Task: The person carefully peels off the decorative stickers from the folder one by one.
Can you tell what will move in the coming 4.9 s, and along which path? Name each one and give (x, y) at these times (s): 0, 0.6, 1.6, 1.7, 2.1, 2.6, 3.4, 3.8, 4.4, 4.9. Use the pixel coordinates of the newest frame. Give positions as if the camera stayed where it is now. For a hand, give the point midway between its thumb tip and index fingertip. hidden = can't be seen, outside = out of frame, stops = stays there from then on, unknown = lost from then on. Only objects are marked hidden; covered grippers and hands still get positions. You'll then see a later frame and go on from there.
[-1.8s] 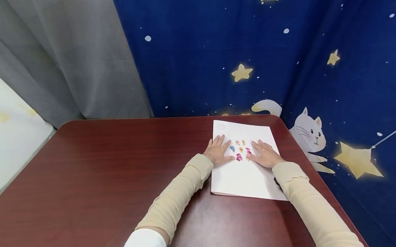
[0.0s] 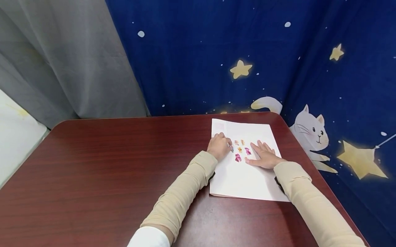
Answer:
blue sticker: (232, 150) (232, 149) (232, 149) (232, 150) (232, 147) (215, 143) (176, 146) (169, 147) stops
left hand: (228, 147) (228, 147) (228, 146) (228, 147) (227, 145) (209, 142) (169, 144) (162, 146) stops

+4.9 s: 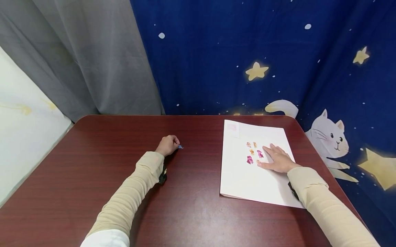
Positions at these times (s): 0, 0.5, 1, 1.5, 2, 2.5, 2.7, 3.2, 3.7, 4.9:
left hand: (174, 145) (177, 146) (209, 143) (245, 155) (246, 157) (246, 158) (246, 157) (246, 157) (246, 159) (241, 154)

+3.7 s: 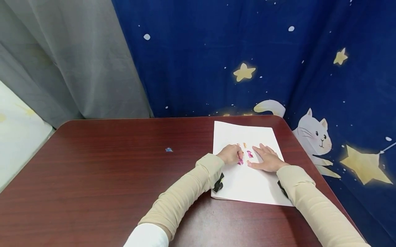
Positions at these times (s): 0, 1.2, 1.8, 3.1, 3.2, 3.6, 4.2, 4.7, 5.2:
magenta sticker: (241, 162) (235, 156) (190, 148) (179, 150) stops
left hand: (236, 160) (231, 154) (185, 146) (174, 149) (174, 148) (176, 151) (215, 148) (242, 161) (245, 162)

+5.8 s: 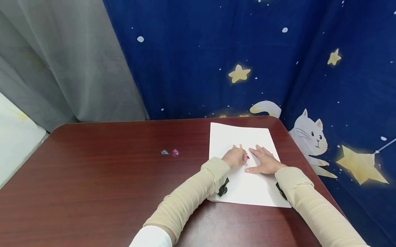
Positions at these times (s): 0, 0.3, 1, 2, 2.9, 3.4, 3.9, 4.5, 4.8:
small pale pink sticker: (246, 165) (246, 164) (246, 163) (194, 152) (184, 153) (183, 153) (184, 153) hidden hidden
left hand: (242, 164) (242, 164) (242, 163) (190, 150) (178, 152) (178, 151) (180, 153) (186, 151) (211, 144)

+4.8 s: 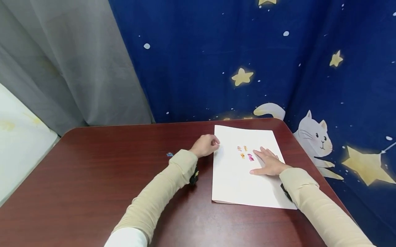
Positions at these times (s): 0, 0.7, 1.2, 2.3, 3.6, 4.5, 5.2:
yellow-orange sticker: (243, 156) (243, 156) (243, 157) (243, 156) (214, 154) (195, 156) (194, 156)
left hand: (216, 146) (239, 155) (240, 155) (239, 156) (212, 152) (191, 153) (191, 153)

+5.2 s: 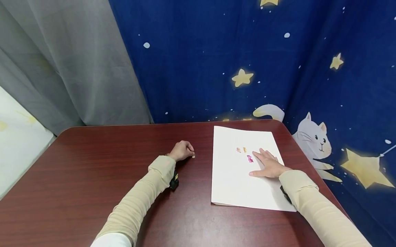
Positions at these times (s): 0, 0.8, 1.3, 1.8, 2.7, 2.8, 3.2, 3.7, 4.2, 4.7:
magenta sticker: (250, 158) (250, 158) (250, 158) (250, 158) (251, 160) (251, 160) (251, 160) (251, 159) (241, 156) (215, 150)
left hand: (190, 154) (192, 153) (232, 146) unknown

